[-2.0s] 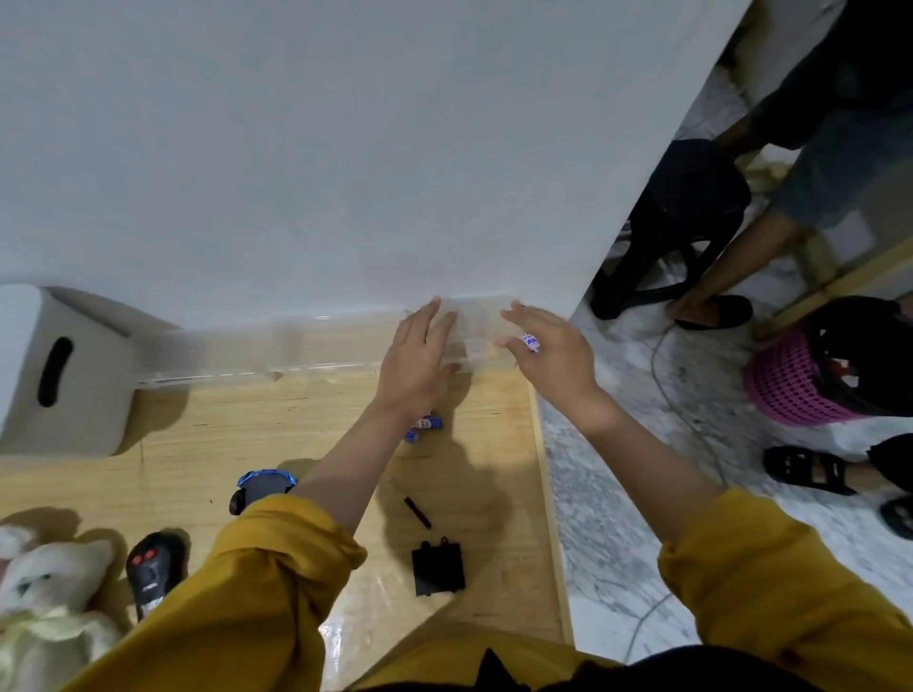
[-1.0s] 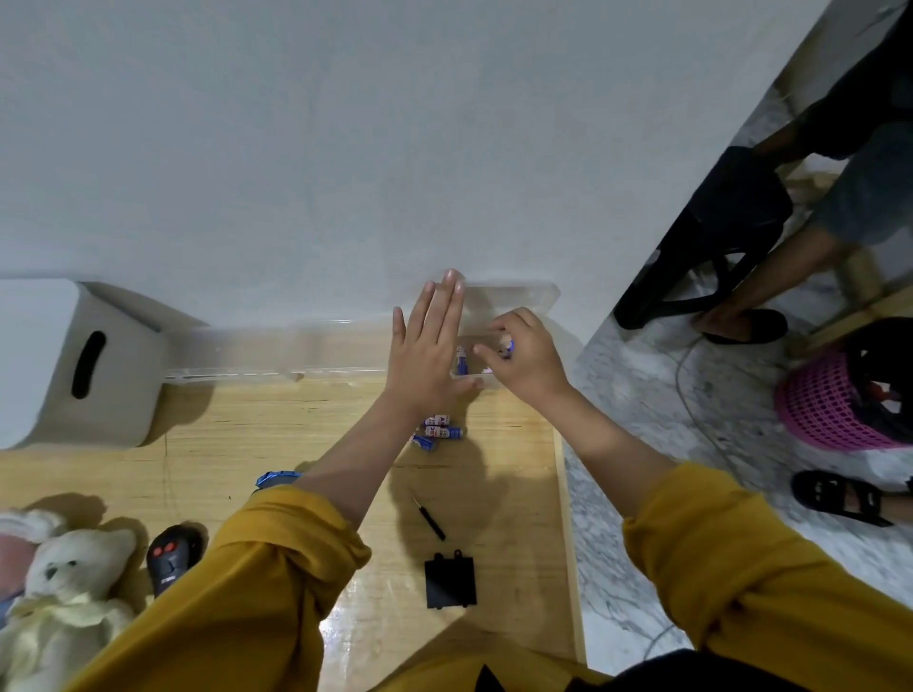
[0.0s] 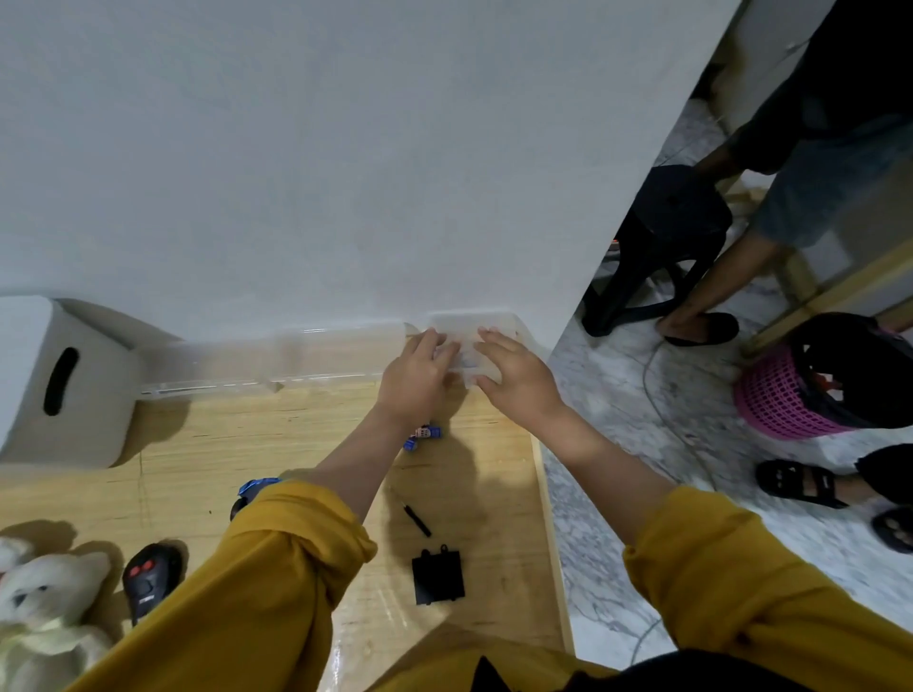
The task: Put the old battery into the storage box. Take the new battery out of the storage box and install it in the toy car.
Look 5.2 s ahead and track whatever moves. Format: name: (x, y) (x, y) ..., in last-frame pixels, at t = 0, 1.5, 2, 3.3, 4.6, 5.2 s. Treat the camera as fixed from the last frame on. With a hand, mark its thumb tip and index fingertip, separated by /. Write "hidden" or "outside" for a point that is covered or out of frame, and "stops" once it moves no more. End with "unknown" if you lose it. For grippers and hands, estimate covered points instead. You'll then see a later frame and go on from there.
blue toy car: (254, 494) (272, 544) (267, 562) (231, 538) (198, 484) (192, 473)
blue and white battery: hidden (395, 439) (364, 443) (210, 529) (145, 477) (140, 472)
blue and white battery: (427, 432) hidden hidden (297, 484) (267, 454) (260, 442)
left hand: (435, 400)/(446, 362) (275, 572)/(223, 538) (264, 598)/(219, 523) (242, 575)/(208, 511) (214, 522)/(169, 453) (206, 516)/(164, 443)
right hand: (477, 373)/(475, 338) (389, 431)/(399, 421) (355, 436)/(364, 428) (236, 473)/(280, 489) (213, 446)/(227, 449) (201, 440)/(221, 450)

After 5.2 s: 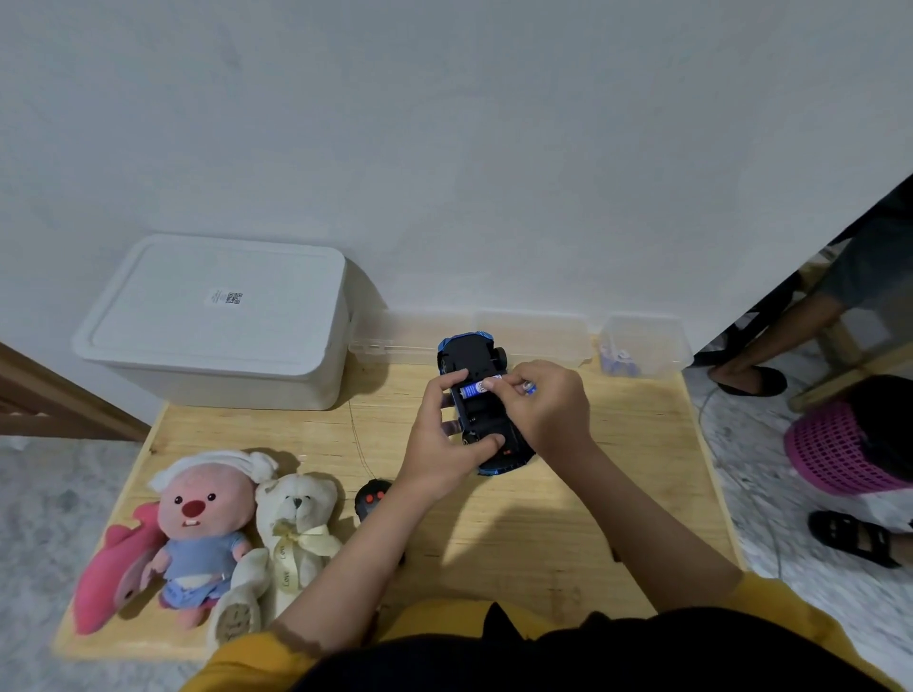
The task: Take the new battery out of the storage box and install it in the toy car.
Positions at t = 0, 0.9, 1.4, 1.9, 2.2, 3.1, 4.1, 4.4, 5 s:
blue toy car: (482, 404) (505, 426) (512, 437) (507, 430) (506, 431) (496, 423) (485, 406) (479, 400) (475, 400)
blue and white battery: (479, 388) (492, 405) hidden hidden hidden (485, 403) (486, 390) (478, 384) (475, 384)
blue and white battery: (526, 388) (516, 372) (517, 383) (514, 412) (511, 418) (494, 416) (489, 403) (480, 397) (477, 398)
blue and white battery: hidden hidden hidden hidden hidden hidden (515, 406) (501, 401) (493, 395)
left hand: (501, 439)/(471, 374) (516, 453)/(497, 389) (525, 465)/(499, 399) (519, 460)/(493, 390) (516, 462)/(490, 390) (501, 454)/(484, 384) (509, 444)/(471, 378) (506, 435)/(461, 372) (503, 433)/(458, 373)
right hand: (487, 378)/(499, 389) (476, 352)/(493, 376) (476, 369)/(496, 382) (492, 423)/(498, 410) (491, 421)/(483, 404) (488, 417)/(485, 412) (505, 411)/(525, 401) (509, 406)/(516, 388) (489, 405)/(493, 389)

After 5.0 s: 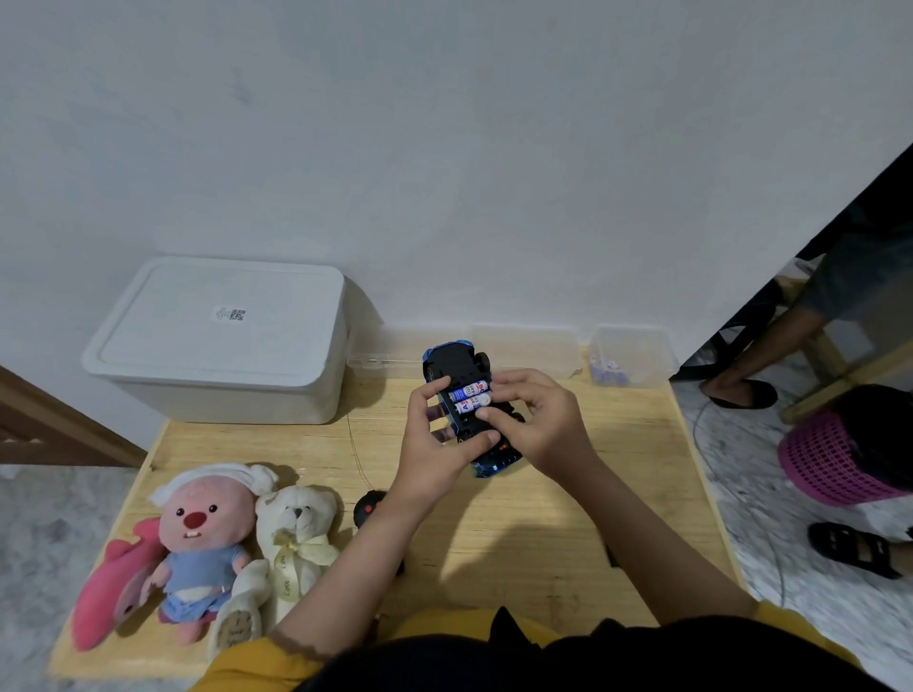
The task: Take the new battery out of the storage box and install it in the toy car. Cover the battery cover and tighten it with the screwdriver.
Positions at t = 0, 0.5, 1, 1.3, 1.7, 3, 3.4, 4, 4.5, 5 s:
blue toy car: (469, 407) (477, 410) (472, 400) (464, 393) (469, 394) (485, 478) (498, 516) (500, 527) (495, 495) (491, 453)
black battery cover: (612, 556) (612, 556) (612, 556) (612, 556) (612, 556) (612, 556) (628, 541) (619, 536) (549, 485) (492, 450)
blue and white battery: (469, 391) (475, 394) (472, 387) (464, 381) (468, 383) (481, 462) (495, 500) (497, 509) (492, 477) hidden
blue and white battery: (471, 404) (476, 407) (475, 400) (470, 394) (472, 397) (483, 477) (496, 514) (500, 524) (494, 492) hidden
blue and white battery: (486, 401) (509, 407) (490, 408) (483, 403) (478, 411) (486, 491) (498, 529) (501, 539) (496, 508) hidden
left hand: (497, 437)/(453, 381) (498, 443)/(461, 380) (500, 441)/(458, 377) (494, 435)/(456, 369) (493, 440)/(459, 372) (491, 511)/(472, 441) (499, 541)/(491, 477) (506, 554)/(487, 487) (503, 526)/(482, 455) (490, 483)/(476, 409)
right hand: (483, 411)/(486, 395) (495, 409)/(491, 395) (500, 409)/(508, 397) (495, 405)/(501, 391) (484, 404)/(495, 399) (523, 474)/(528, 453) (613, 547)/(643, 526) (632, 521)/(634, 516) (557, 468)/(561, 451) (503, 433)/(509, 420)

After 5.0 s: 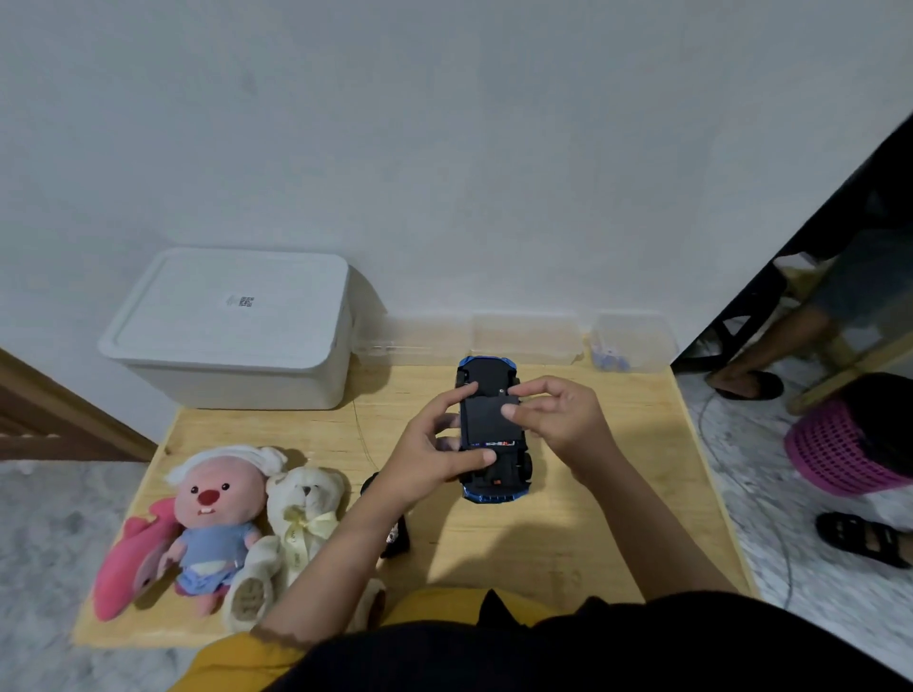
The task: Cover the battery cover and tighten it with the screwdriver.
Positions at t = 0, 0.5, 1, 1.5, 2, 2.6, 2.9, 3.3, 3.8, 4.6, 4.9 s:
blue toy car: (492, 428) (488, 420) (488, 420) (481, 410) (478, 440) (472, 443) (480, 436) (496, 397) (499, 383) (493, 380) (490, 380)
black battery cover: (492, 419) (488, 409) (487, 410) (479, 404) (479, 433) (475, 437) (483, 427) (501, 388) (501, 374) (494, 371) (490, 371)
small black screwdriver: hidden hidden hidden hidden hidden (601, 461) (578, 415) (529, 360) (548, 340) (540, 341) (533, 343)
left hand: (492, 457)/(477, 387) (473, 445)/(472, 379) (472, 446)/(473, 381) (464, 413)/(468, 373) (466, 436)/(476, 393) (461, 439)/(469, 398) (466, 432)/(473, 385) (479, 397)/(481, 340) (482, 382)/(483, 321) stops
right hand: (503, 408)/(510, 396) (502, 401)/(508, 390) (498, 403)/(506, 392) (489, 401)/(505, 383) (525, 432)/(538, 428) (602, 470)/(605, 468) (585, 418)/(586, 413) (562, 345)/(543, 348) (546, 339)/(543, 328) (542, 336)/(537, 327) (535, 340)/(526, 332)

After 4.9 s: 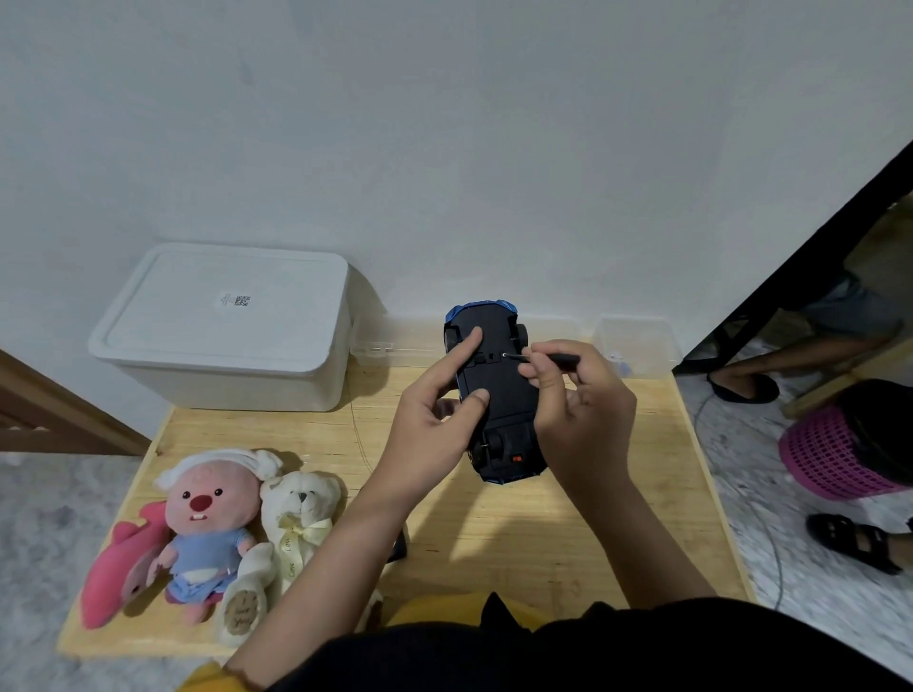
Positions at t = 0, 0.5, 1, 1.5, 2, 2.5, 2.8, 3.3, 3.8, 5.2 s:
small black screwdriver: (542, 357) (532, 336) (531, 332) (528, 335) (525, 334) (528, 334) (525, 333) (521, 337) (518, 335) (521, 366)
left hand: (484, 392)/(484, 328) (480, 393)/(485, 329) (482, 396)/(488, 335) (477, 396)/(483, 334) (478, 397)/(484, 337) (477, 398)/(484, 338) (478, 398)/(484, 337) (475, 401)/(483, 341) (481, 402)/(490, 343) (469, 403)/(471, 345)
right hand: (543, 353)/(534, 344) (525, 334)/(525, 315) (545, 319)/(557, 292) (539, 330)/(551, 308) (533, 334)/(541, 306) (536, 330)/(544, 305) (533, 333)/(540, 300) (532, 340)/(536, 312) (523, 338)/(532, 308) (529, 378)/(525, 371)

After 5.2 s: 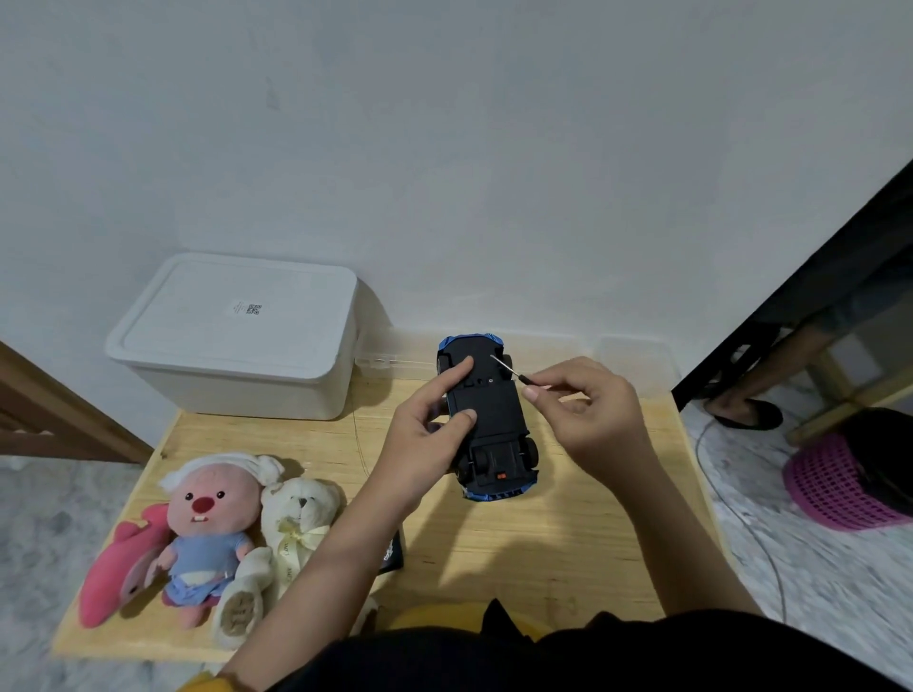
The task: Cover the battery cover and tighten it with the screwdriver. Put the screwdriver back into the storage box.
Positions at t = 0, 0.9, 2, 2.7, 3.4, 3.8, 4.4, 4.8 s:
blue toy car: (486, 417) (510, 422) (491, 466) stops
black battery cover: (488, 411) (521, 417) hidden hidden hidden hidden hidden hidden
small black screwdriver: (521, 377) (512, 384) (537, 411) (502, 385) (463, 338) (470, 298) (462, 337) (443, 345)
long clear case with hinged lid: (405, 354) (405, 354) (405, 354) (405, 354) (417, 337) (418, 331) stops
left hand: (470, 412)/(473, 356) (488, 418)/(477, 350) (518, 450)/(482, 405) (455, 405)/(423, 380) (436, 357)/(368, 358) (437, 357)/(363, 347) (434, 360)/(378, 310) (439, 356)/(378, 311)
right hand: (529, 389)/(525, 382) (512, 402)/(508, 388) (538, 425)/(540, 415) (504, 392)/(498, 396) (462, 338)/(459, 346) (472, 306)/(468, 307) (460, 342)/(460, 340) (443, 345)/(447, 336)

